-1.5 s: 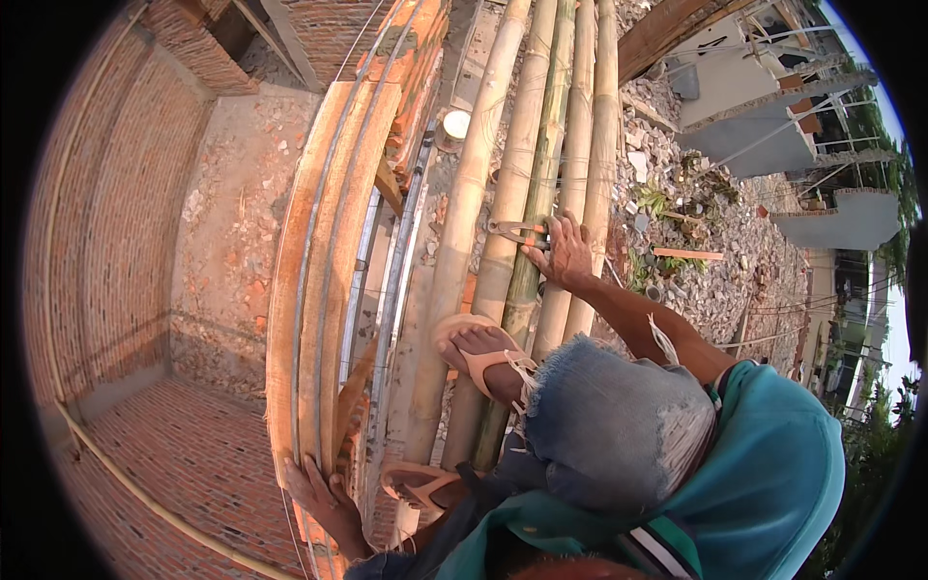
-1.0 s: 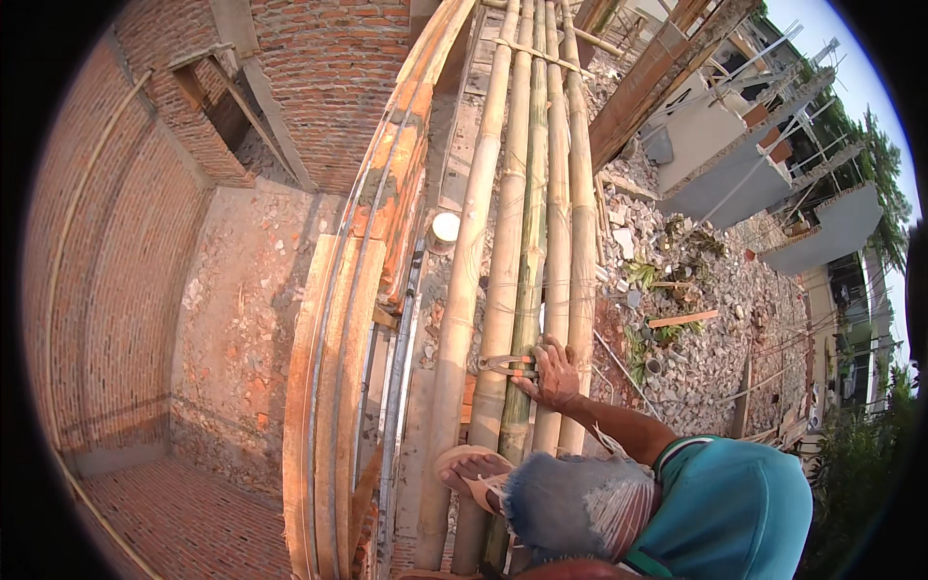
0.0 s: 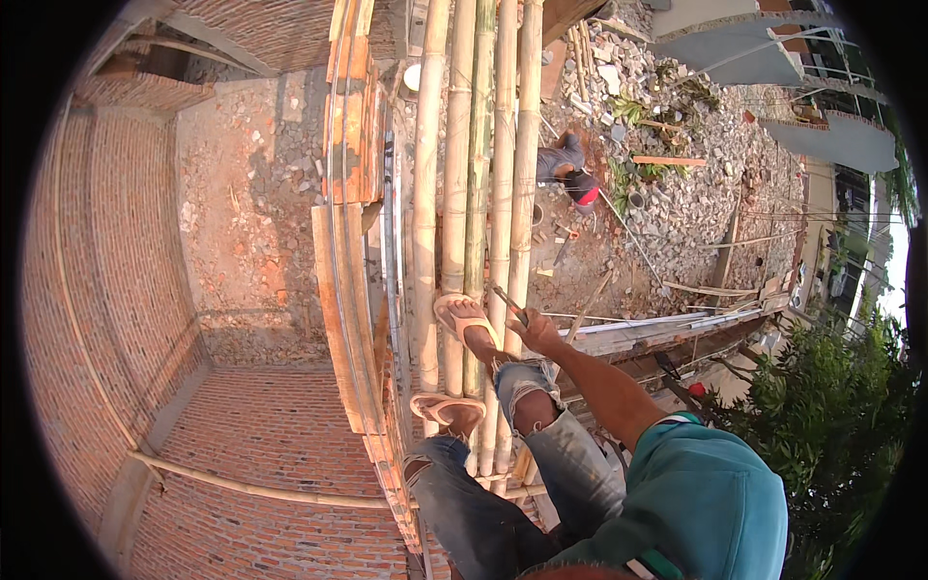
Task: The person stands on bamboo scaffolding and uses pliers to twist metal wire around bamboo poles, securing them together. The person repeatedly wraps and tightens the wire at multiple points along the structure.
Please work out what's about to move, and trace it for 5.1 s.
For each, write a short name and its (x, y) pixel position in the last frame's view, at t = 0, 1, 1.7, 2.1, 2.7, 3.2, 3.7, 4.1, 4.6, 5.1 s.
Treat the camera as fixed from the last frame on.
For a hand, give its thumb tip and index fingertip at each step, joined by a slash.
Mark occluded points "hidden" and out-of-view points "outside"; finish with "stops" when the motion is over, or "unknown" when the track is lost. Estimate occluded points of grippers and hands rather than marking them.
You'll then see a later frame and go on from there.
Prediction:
metal pliers with orange bands: (512, 306) (682, 168) (633, 6) outside outside outside outside stops
thin metal tie wire: hidden hidden (467, 75) outside hidden outside outside outside outside outside
left hand: (439, 513)/(415, 501) (406, 133)/(400, 137) (465, 64)/(471, 73) outside unknown
right hand: (507, 324)/(523, 317) (677, 188)/(694, 197) (637, 14)/outside outside outside outside outside outside outside outside

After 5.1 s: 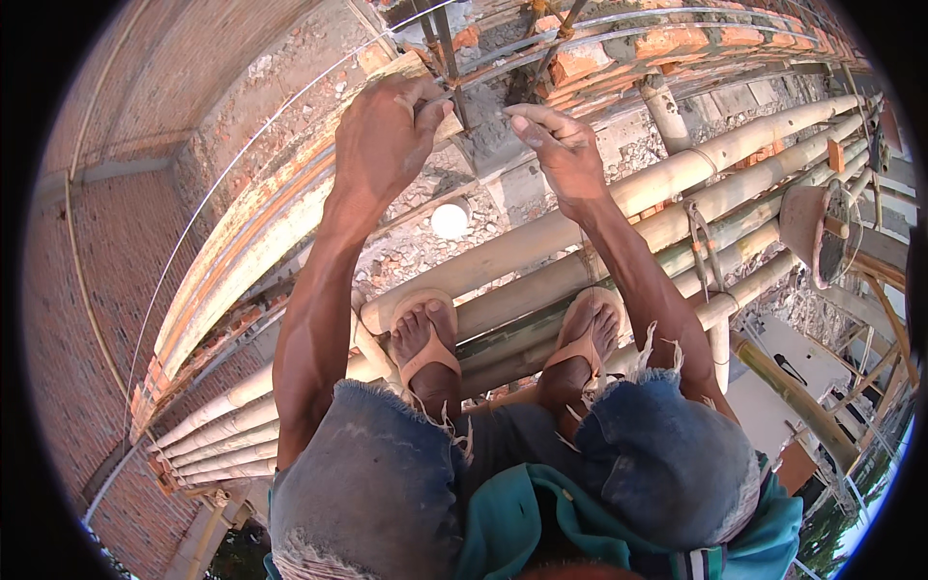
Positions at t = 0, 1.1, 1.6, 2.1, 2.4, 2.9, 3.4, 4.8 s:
metal pliers with orange bands: (702, 244) (702, 244) (702, 244) (702, 244) (702, 244) (697, 233) (565, 177) (519, 175)
thin metal tie wire: (481, 107) (460, 109) (453, 114) (461, 108) (477, 123) (499, 177) (473, 121) (436, 107)
left hand: (441, 101)/(433, 99) (441, 108)/(416, 127) (445, 109)/(417, 112) (443, 108)/(421, 108) (443, 105)/(416, 109) (429, 104)/(411, 115) (424, 96)/(411, 120) (422, 106)/(428, 110)
right hand: (514, 123)/(505, 114) (488, 128)/(476, 126) (478, 137)/(461, 137) (490, 108)/(489, 113) (519, 144)/(525, 152) (691, 247)/(713, 235) (564, 217)/(568, 214) (505, 193)/(474, 191)

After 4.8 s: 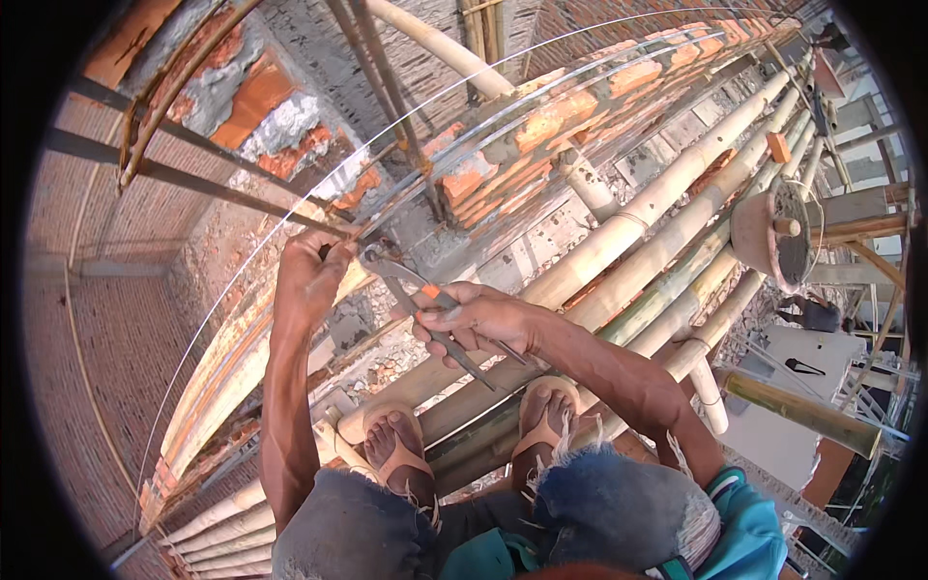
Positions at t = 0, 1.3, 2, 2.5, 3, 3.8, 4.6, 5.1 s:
metal pliers with orange bands: (428, 300) (435, 281) (401, 304) (468, 311) (420, 256) (428, 288) (409, 292) (422, 295)
thin metal tie wire: (360, 246) hidden (617, 426) hidden hidden hidden hidden hidden
left hand: (347, 248)/(354, 250) (406, 226)/(418, 255) (407, 213)/(405, 250) (450, 225)/(455, 260) (447, 225)/(446, 244) (428, 232)/(451, 255) (403, 240)/(439, 261) (428, 235)/(455, 246)
right hand: (420, 318)/(401, 317) (495, 323)/(511, 304) (470, 327)/(502, 350) (507, 342)/(523, 332) (482, 309)/(477, 277) (473, 324)/(490, 321) (478, 328)/(494, 341) (478, 332)/(487, 346)

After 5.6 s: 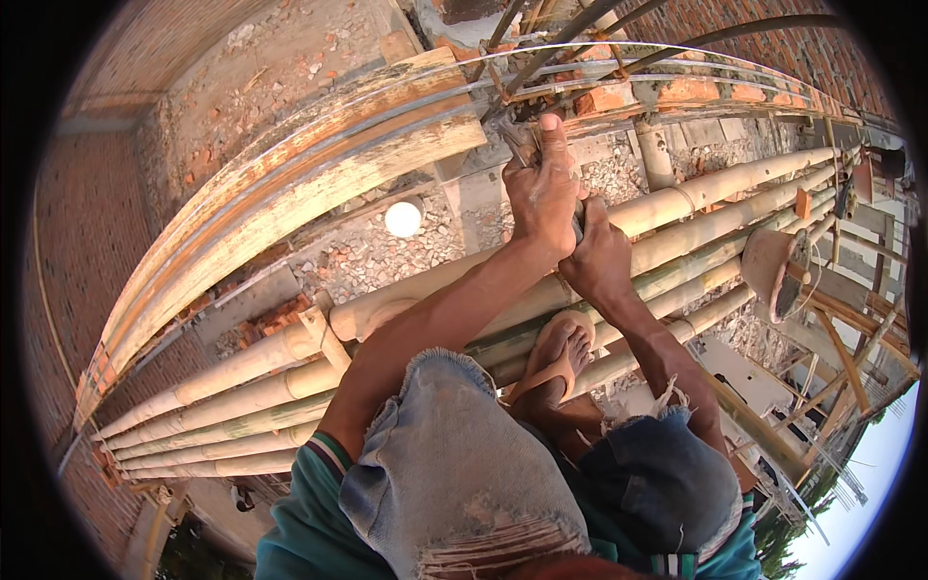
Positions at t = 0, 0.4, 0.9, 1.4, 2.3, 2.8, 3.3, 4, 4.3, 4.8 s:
metal pliers with orange bands: (539, 159) (551, 181) (559, 190) (544, 195) (521, 194) (638, 261) (660, 257) (669, 254) stops
thin metal tie wire: hidden hidden hidden hidden hidden (583, 266) (582, 234) (582, 245) (590, 240) (592, 233)
left hand: (552, 122)/(564, 156) (540, 130)/(561, 138) (507, 135)/(569, 162) (491, 145)/(543, 165) (472, 163)/(486, 162) (586, 245)/(589, 255) (582, 223)/(579, 220) (552, 183)/(568, 188) (566, 181)/(571, 178) (572, 175)/(573, 172)
right hand: (553, 239)/(577, 224) (559, 241)/(588, 229) (561, 254)/(598, 238) (558, 253)/(577, 243) (565, 270)/(540, 241) (649, 314)/(623, 293) (660, 282)/(671, 274) (592, 263)/(576, 257) (600, 264)/(586, 261) (600, 265)/(589, 253)

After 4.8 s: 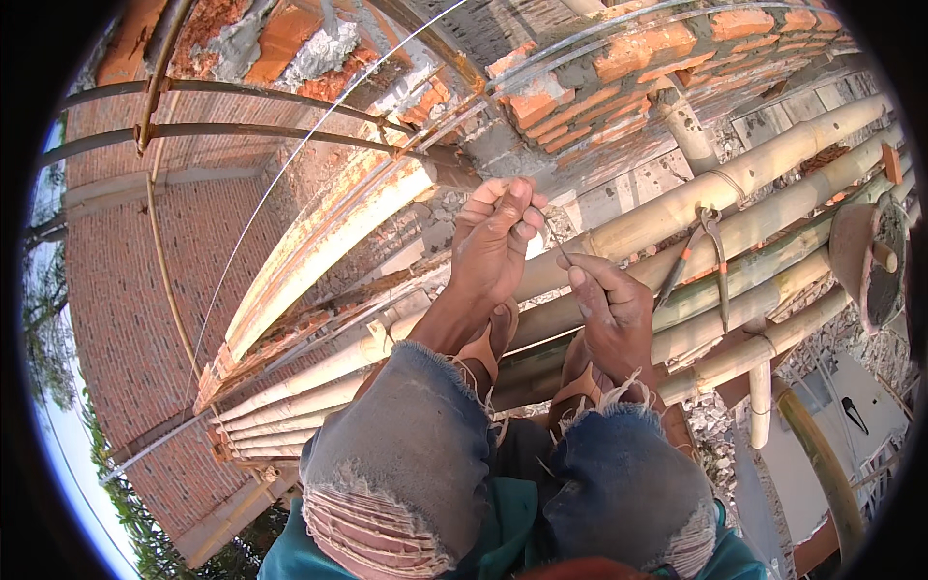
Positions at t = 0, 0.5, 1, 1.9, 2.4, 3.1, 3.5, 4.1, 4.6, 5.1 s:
metal pliers with orange bands: (702, 258) (702, 258) (702, 258) (702, 258) (702, 258) (702, 258) (702, 258) (581, 219) (527, 188) (523, 194)
thin metal tie wire: (557, 242) (575, 139) (523, 81) (510, 112) (502, 137) (511, 169) (540, 244) (523, 224) (512, 213) (502, 220)
left hand: (516, 190)/(525, 186) (502, 144)/(515, 139) (487, 120)/(491, 116) (491, 118)/(500, 118) (492, 126)/(495, 114) (496, 118)/(505, 119) (504, 125)/(509, 125) (492, 142)/(501, 138) (489, 144)/(501, 142) (492, 148)/(497, 147)
right hand: (574, 275)/(565, 263) (616, 184)/(611, 167) (572, 56)/(534, 44) (536, 147)/(523, 118) (507, 176)/(501, 146) (523, 194)/(534, 203) (671, 275)/(734, 273) (572, 251)/(582, 235) (520, 221)/(518, 208) (514, 227)/(522, 208)

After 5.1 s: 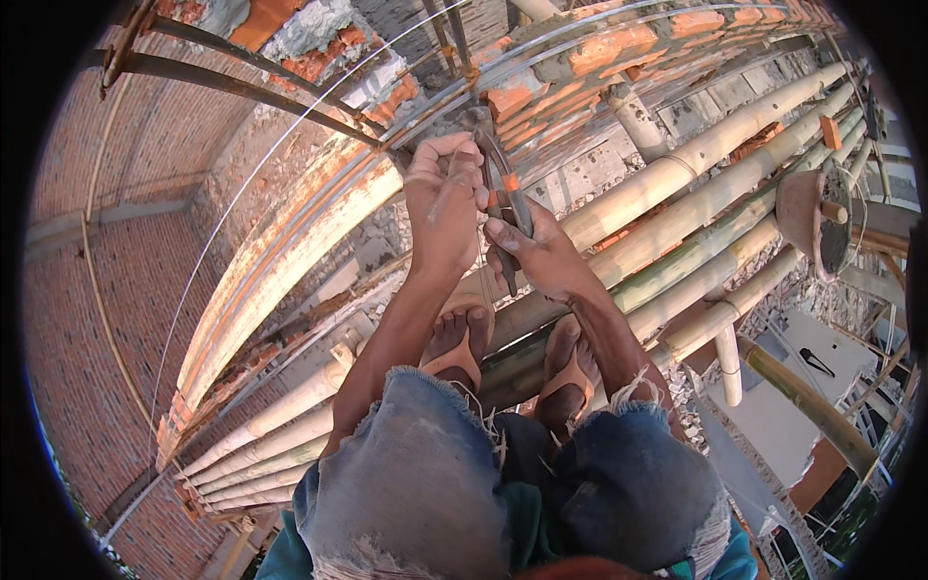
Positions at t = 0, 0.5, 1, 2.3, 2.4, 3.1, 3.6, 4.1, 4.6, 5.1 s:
metal pliers with orange bands: (502, 188) (512, 189) (516, 184) (498, 146) (495, 147) (499, 218) (564, 220) (619, 275) (581, 283) (517, 282)
thin metal tie wire: (480, 217) hidden hidden hidden hidden hidden hidden hidden (525, 235) hidden
left hand: (468, 143)/(470, 143) (508, 109)/(522, 128) (520, 121)/(529, 146) (525, 122)/(524, 148) (519, 124)/(527, 158) (474, 112)/(516, 148) (505, 157)/(571, 171) (605, 245)/(604, 250) (543, 219)/(568, 222) (381, 161)/(371, 156)
right hand: (491, 224)/(492, 206) (498, 265)/(514, 234) (520, 244)/(533, 234) (507, 231)/(530, 218) (510, 232)/(528, 221) (511, 268)/(518, 271) (618, 252)/(636, 267) (675, 292)/(682, 294) (625, 308)/(614, 276) (541, 252)/(536, 255)

